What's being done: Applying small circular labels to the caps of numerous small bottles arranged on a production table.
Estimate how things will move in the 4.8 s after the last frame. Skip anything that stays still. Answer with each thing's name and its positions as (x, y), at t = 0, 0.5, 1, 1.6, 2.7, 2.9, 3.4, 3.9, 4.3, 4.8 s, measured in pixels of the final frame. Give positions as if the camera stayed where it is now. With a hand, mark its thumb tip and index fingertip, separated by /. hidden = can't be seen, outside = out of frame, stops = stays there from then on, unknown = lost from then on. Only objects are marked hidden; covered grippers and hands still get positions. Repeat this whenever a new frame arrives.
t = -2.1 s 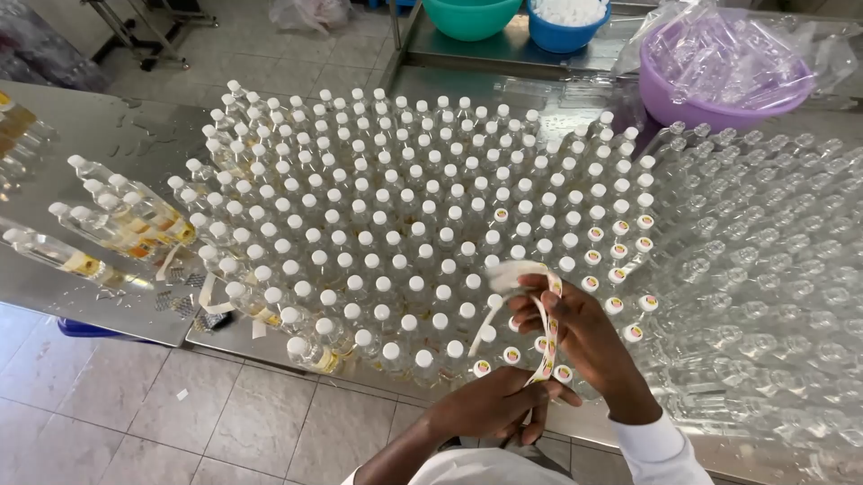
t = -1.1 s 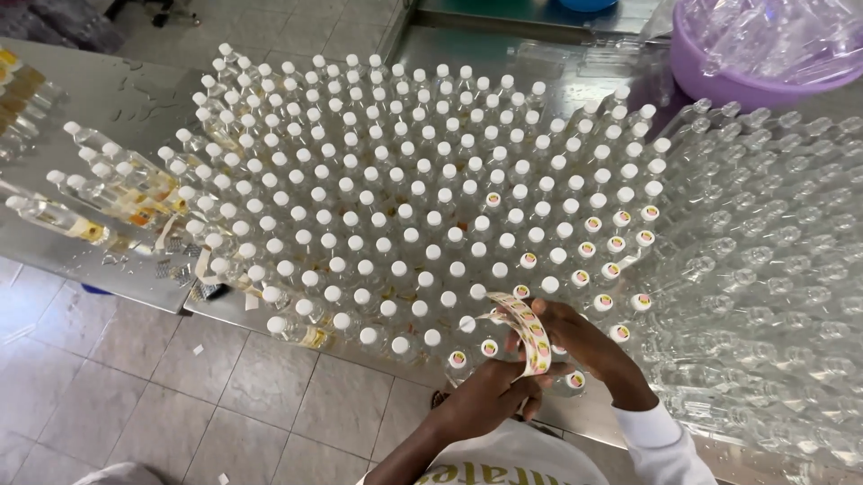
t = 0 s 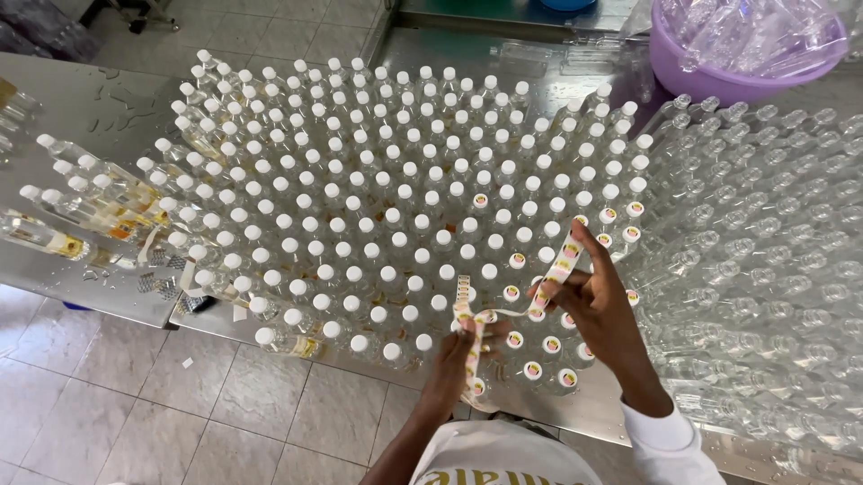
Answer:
white strip of round labels: (502, 315) (493, 308) (485, 330) (493, 345) (497, 362) (496, 356) (504, 366) (491, 348) (506, 357) (512, 356)
left hand: (471, 324)/(503, 327) (513, 316)/(508, 328) (504, 347)/(508, 347) (516, 357)/(508, 369) (506, 338)/(486, 370) (518, 344)/(519, 306) (526, 346)/(530, 339) (531, 339)/(532, 352) (530, 348)/(542, 339) (528, 336)/(530, 338)
right hand: (546, 285)/(574, 224) (500, 334)/(555, 265) (535, 336)/(518, 315) (526, 379)/(518, 360) (535, 348)/(547, 319) (539, 355)/(554, 322) (544, 361)/(552, 352) (543, 363)/(574, 358) (554, 356)/(597, 330) (557, 389)/(603, 363)

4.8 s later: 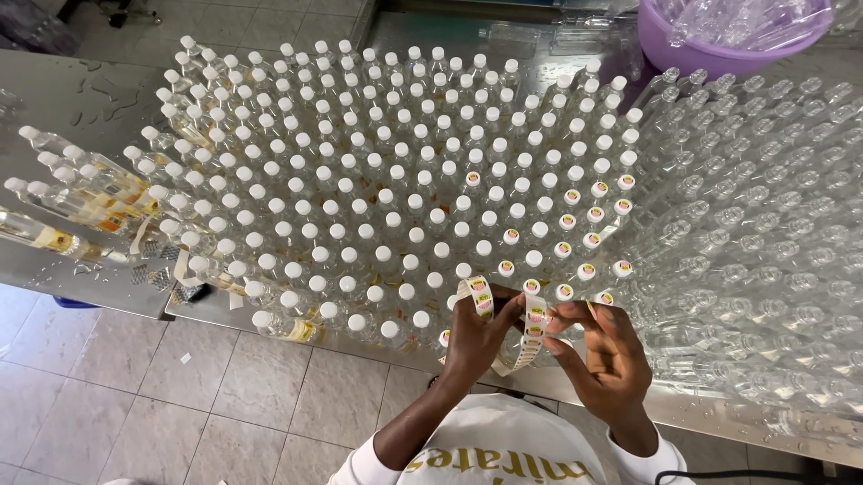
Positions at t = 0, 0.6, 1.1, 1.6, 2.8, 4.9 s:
white strip of round labels: (510, 317) (501, 314) (494, 316) (499, 315) (484, 285) hidden
left hand: (525, 297)/(526, 301) (523, 303)/(524, 272) (517, 307)/(529, 309) (509, 307)/(516, 307) (496, 274)/(506, 287) unknown
right hand: (554, 346)/(598, 313) (535, 318)/(561, 294) (536, 311)/(558, 284) (532, 311)/(549, 278) (633, 134)/(650, 110) (636, 105)/(653, 80)

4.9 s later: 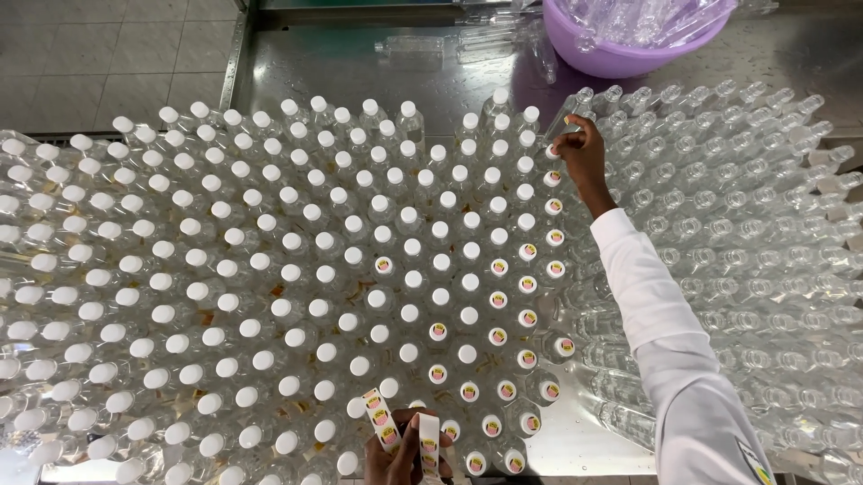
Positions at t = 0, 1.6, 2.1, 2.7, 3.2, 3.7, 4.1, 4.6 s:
white strip of round labels: hidden (303, 459) outside outside outside outside outside outside
right hand: (552, 146)/(566, 116) outside outside outside outside outside outside outside

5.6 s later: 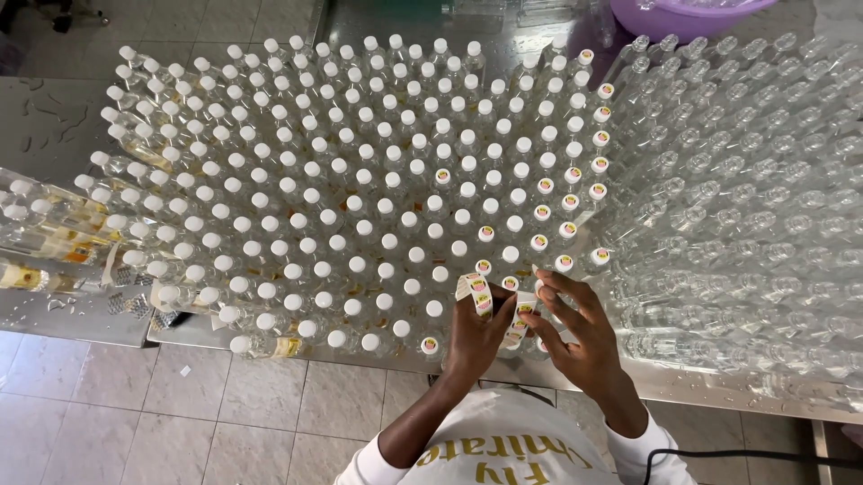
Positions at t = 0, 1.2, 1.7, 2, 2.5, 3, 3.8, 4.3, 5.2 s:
white strip of round labels: (494, 303) (499, 301) (500, 299) (508, 309) (482, 308) (450, 336) (422, 326) (431, 320) (437, 312)
left hand: (515, 298)/(516, 295) (523, 296)/(524, 300) (526, 305)/(531, 274) (527, 308)/(535, 296) (501, 296)/(512, 298) (467, 329)/(488, 339) (434, 326)/(460, 330) (443, 321)/(468, 323) (449, 309)/(470, 314)
right hand: (528, 317)/(541, 289) (538, 316)/(556, 293) (543, 310)/(567, 277) (545, 306)/(570, 276) (597, 188)/(629, 142) (579, 140)/(590, 107) (583, 116)/(601, 81) (579, 114)/(604, 67) (579, 95)/(595, 59)

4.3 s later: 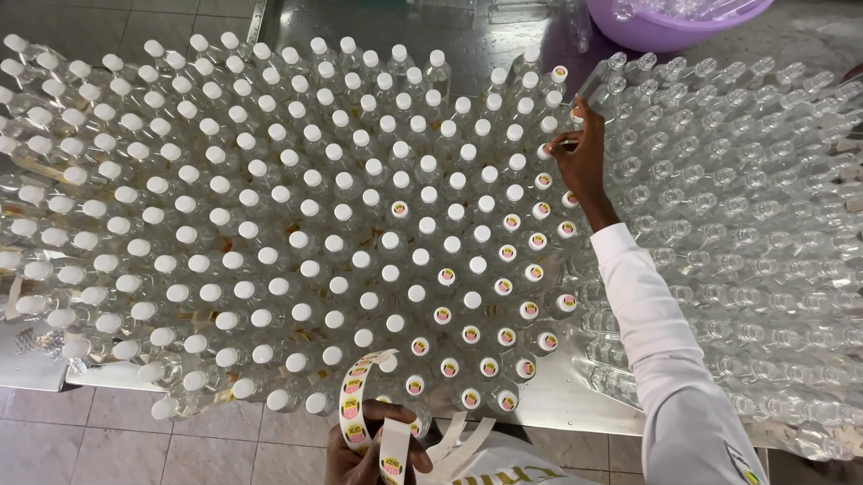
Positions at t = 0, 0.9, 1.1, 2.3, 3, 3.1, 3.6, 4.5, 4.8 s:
white strip of round labels: (369, 423) (380, 402) (383, 398) (389, 395) (360, 397) (357, 417) outside (359, 462) (364, 448)
left hand: (382, 429)/(414, 420) (393, 402)/(419, 398) (396, 399)/(422, 394) (406, 388)/(429, 388) (396, 395)/(403, 396) (386, 427)/(385, 382) outside (390, 472)/(411, 464) (392, 451)/(403, 450)
right hand: (549, 144)/(577, 97) (549, 120)/(568, 83) (552, 111)/(571, 78) (564, 89)/(558, 83) (411, 425)/(412, 385) (407, 439)/(409, 410) outside outside outside

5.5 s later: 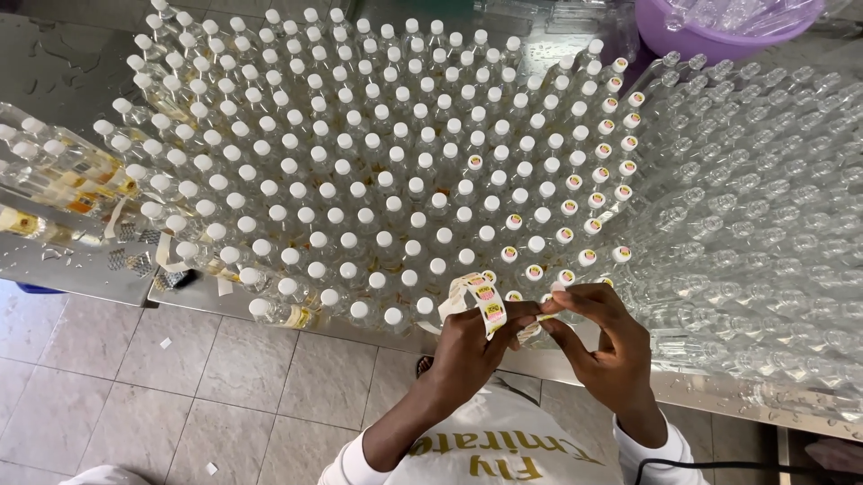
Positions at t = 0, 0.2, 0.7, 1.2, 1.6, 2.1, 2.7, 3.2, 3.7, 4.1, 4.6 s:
white strip of round labels: (494, 306) (499, 310) (501, 303) (505, 300) (512, 305) (511, 302) (519, 306) (537, 309) (510, 302) (397, 356) (375, 364)
left hand: (524, 319)/(536, 308) (527, 318)/(541, 308) (530, 302)/(530, 305) (542, 313)/(548, 293) (543, 312)/(554, 311) (544, 301)/(541, 303) (551, 317)/(559, 315) (542, 329)/(561, 318) (528, 309)/(541, 297) (424, 359)/(448, 364) (392, 367)/(419, 371)
right hand: (548, 322)/(558, 294) (552, 323)/(563, 302) (554, 348)/(581, 334) (560, 320)/(605, 294) (565, 320)/(604, 302) (565, 346)/(613, 329) (571, 327)/(617, 305) (587, 329)/(624, 308) (618, 290)/(657, 250) (549, 208)/(558, 176) (543, 201)/(552, 169)

